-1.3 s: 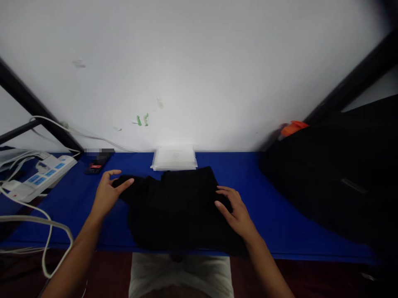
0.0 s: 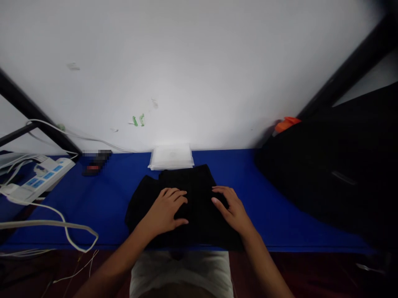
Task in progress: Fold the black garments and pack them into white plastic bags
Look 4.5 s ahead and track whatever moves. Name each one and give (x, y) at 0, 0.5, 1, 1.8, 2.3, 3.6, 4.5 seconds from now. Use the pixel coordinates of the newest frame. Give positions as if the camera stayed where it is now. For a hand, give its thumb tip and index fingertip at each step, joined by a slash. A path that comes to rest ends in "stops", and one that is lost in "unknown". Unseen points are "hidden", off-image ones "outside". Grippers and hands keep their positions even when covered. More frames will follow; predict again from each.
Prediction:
small black garment: (196, 204) (192, 211) (193, 211) (190, 214) (191, 217) hidden hidden
white plastic bag with printed logo: (172, 156) (172, 156) (173, 156) (184, 185) (191, 199) (179, 204) (207, 156)
left hand: (185, 215)/(186, 203) (194, 215)/(200, 210) (162, 163)/(167, 165) (171, 218)/(195, 199) (170, 217)/(185, 213) (162, 216)/(166, 221) (142, 231)/(149, 228)
right hand: (213, 198)/(212, 191) (207, 216)/(193, 204) (220, 233)/(194, 210) (196, 208)/(185, 195) (186, 206)/(185, 201) (193, 206)/(183, 193) (206, 242)/(198, 214)

